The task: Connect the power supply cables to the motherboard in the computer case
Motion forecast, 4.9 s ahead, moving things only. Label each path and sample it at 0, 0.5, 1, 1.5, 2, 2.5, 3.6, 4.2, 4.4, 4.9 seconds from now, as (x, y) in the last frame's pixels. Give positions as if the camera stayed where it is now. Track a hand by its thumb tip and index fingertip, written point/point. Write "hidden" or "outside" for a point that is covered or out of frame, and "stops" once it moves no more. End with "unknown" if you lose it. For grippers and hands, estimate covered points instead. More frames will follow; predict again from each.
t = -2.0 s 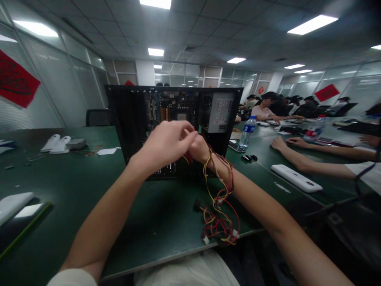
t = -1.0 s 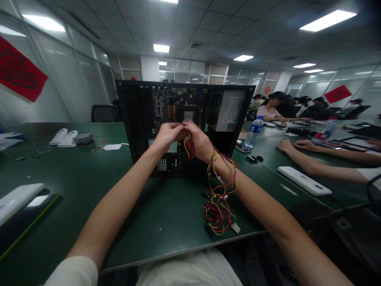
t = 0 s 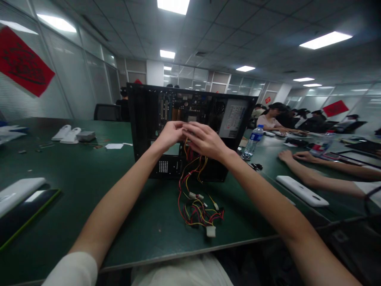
left hand: (187, 129)/(191, 127) (181, 130)/(187, 131) (181, 140)/(183, 139) (185, 135)/(185, 132) (182, 144)/(185, 144) stops
right hand: (192, 141)/(184, 133) (188, 136)/(182, 132) (194, 142)/(190, 143) (196, 134)/(192, 132) (192, 144)/(192, 143) (193, 144)/(192, 143) (191, 142)/(189, 141) stops

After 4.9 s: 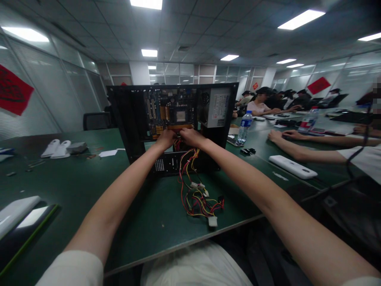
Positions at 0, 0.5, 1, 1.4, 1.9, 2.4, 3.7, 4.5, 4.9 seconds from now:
bundle of multicolored power cables: (193, 178) (193, 178) (191, 176) (188, 175) (186, 173) (180, 168) (158, 163) (168, 160) (170, 160)
left hand: (175, 139)/(177, 140) (176, 140)/(177, 139) (177, 138)/(176, 139) (177, 138)/(177, 137) (181, 142)/(177, 142) (178, 143)/(175, 142) (168, 154)/(178, 147) (174, 135)/(169, 137) (172, 136)/(173, 137)
right hand: (183, 139)/(181, 136) (183, 140)/(182, 136) (187, 136)/(185, 136) (181, 137)/(185, 141) (190, 110)/(187, 128) (181, 116)/(181, 133) (172, 151)/(174, 152) (173, 121)/(175, 121) (180, 124)/(181, 126)

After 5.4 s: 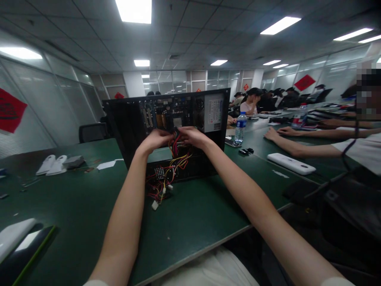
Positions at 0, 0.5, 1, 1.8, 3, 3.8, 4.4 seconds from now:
left hand: (176, 137)/(175, 140) (175, 134)/(174, 140) (178, 133)/(181, 137) (176, 139)/(179, 143) (174, 150)/(174, 153) (175, 149)/(175, 151) (175, 148)/(175, 150)
right hand: (176, 129)/(176, 133) (177, 127)/(177, 130) (182, 129)/(182, 129) (178, 134)/(179, 133) (185, 145)/(181, 146) (185, 144)/(180, 144) (180, 144)/(180, 142)

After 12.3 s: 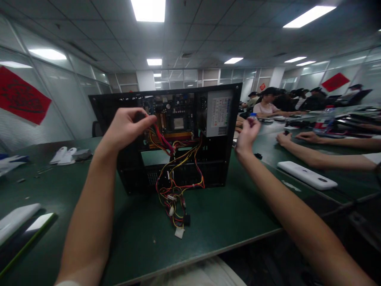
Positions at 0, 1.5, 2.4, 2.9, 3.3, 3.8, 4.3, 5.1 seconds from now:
bundle of multicolored power cables: (176, 175) (181, 177) (184, 182) (186, 179) (189, 178) (188, 179) (187, 180) (187, 177)
left hand: (160, 122)/(152, 128) (181, 150)/(189, 130) (197, 151)/(194, 153) (201, 156)/(202, 152) (199, 157)/(195, 158) (203, 152)/(200, 157) (204, 153)/(197, 155) (196, 150)/(193, 146)
right hand: (253, 116)/(253, 109) (186, 148)/(172, 131) (191, 141)/(183, 130) (196, 145)/(186, 141) (200, 149)/(195, 138) (198, 145)/(198, 133) (198, 147)/(197, 133) (192, 142)/(194, 132)

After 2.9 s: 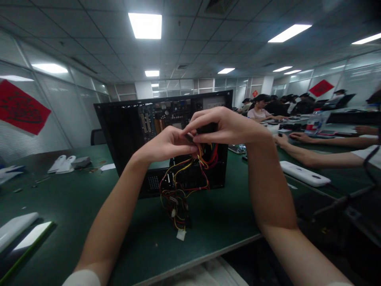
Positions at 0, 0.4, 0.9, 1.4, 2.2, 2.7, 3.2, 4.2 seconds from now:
left hand: (200, 154)/(200, 151) (198, 155)/(194, 157) (201, 150)/(199, 156) (202, 151)/(196, 154) (195, 149)/(191, 146) (194, 151)/(190, 153) (195, 145)/(193, 145) (196, 151)/(185, 157)
right hand: (194, 144)/(185, 140) (198, 147)/(193, 137) (196, 143)/(196, 133) (196, 145)/(195, 134) (191, 141)/(192, 132) (190, 143)/(192, 132) (186, 138)/(185, 130) (214, 149)/(197, 142)

